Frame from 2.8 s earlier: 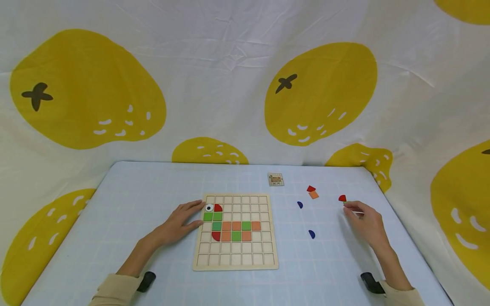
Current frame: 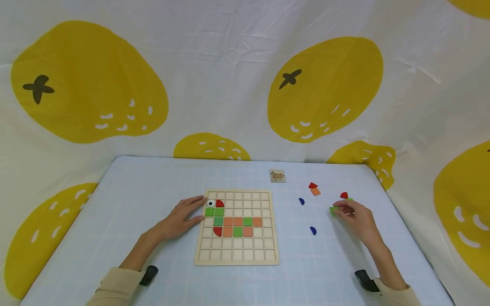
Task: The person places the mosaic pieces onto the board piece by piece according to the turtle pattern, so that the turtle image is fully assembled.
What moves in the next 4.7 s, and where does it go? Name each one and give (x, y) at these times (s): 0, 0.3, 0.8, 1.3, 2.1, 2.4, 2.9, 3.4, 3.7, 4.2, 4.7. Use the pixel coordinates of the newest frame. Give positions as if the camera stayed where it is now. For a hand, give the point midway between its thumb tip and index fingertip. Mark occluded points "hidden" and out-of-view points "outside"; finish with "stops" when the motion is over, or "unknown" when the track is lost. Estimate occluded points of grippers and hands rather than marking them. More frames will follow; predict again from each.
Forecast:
green square tile: (334, 210) (322, 210) (301, 209) (282, 214) (263, 227) (260, 230) stops
right hand: (336, 210) (323, 210) (302, 211) (282, 216) (262, 229) (259, 233) (258, 233) (262, 231) (271, 225) (294, 214) (319, 205)

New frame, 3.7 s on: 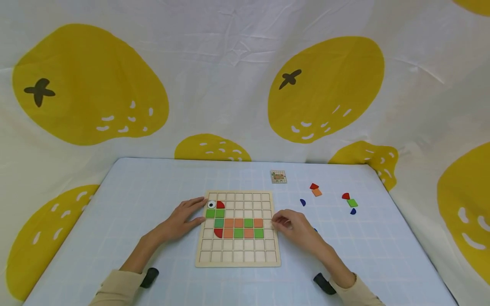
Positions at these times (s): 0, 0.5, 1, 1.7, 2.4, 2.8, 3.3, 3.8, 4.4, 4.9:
green square tile: (352, 203) (352, 203) (352, 203) (352, 203) (352, 202) (349, 202) (337, 203) (321, 201) (296, 200) (273, 200)
right hand: (272, 226) (295, 215) (321, 206) (346, 200) (352, 204) (350, 203) (339, 202) (324, 202) (297, 201) (274, 201)

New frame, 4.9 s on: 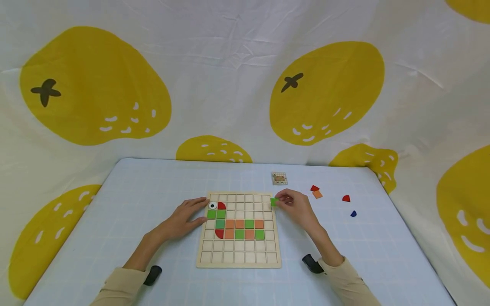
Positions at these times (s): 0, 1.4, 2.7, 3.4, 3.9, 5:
green square tile: (274, 201) (240, 213) stops
right hand: (275, 202) (240, 213) (274, 202) (304, 192) (317, 192) (315, 193)

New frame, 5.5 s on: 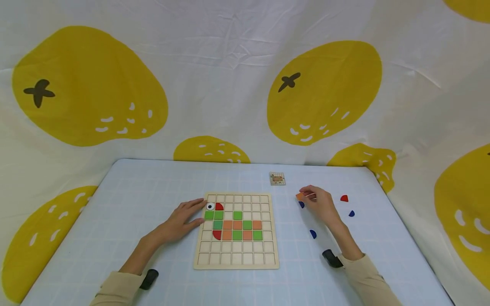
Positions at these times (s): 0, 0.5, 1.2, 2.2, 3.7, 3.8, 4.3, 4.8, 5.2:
orange square tile: (300, 196) (278, 198) (254, 209) (247, 215) stops
right hand: (301, 195) (280, 199) (254, 210) (247, 216) (302, 187) (305, 186) (309, 187) (309, 190) (306, 192)

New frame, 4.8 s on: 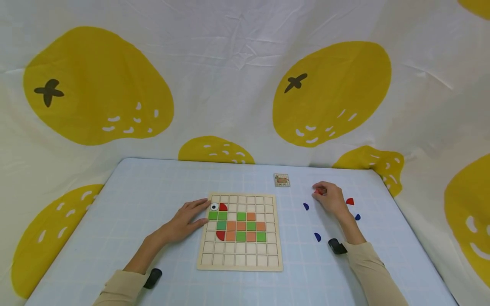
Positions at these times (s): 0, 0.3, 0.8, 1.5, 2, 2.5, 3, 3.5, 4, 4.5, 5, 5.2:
red quarter-circle tile: (318, 191) (317, 192) (304, 193) (276, 194) (254, 201) (237, 209) (232, 215) stops
right hand: (314, 192) (311, 194) (300, 196) (272, 197) (252, 201) (236, 209) (231, 216) (231, 216) (247, 209) (274, 201) (302, 194) (311, 192)

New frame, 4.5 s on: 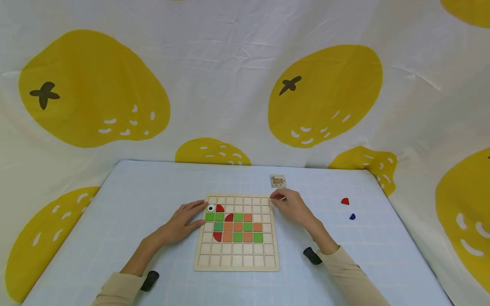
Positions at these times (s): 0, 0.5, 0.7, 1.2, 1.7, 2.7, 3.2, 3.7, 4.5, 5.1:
red quarter-circle tile: (345, 201) (345, 201) (345, 201) (345, 201) (345, 201) (337, 198) (323, 198) (306, 198) (276, 206) (262, 216)
right hand: (270, 201) (297, 194) (307, 192) (329, 191) (340, 196) (337, 199) (323, 197) (306, 200) (275, 207) (259, 215)

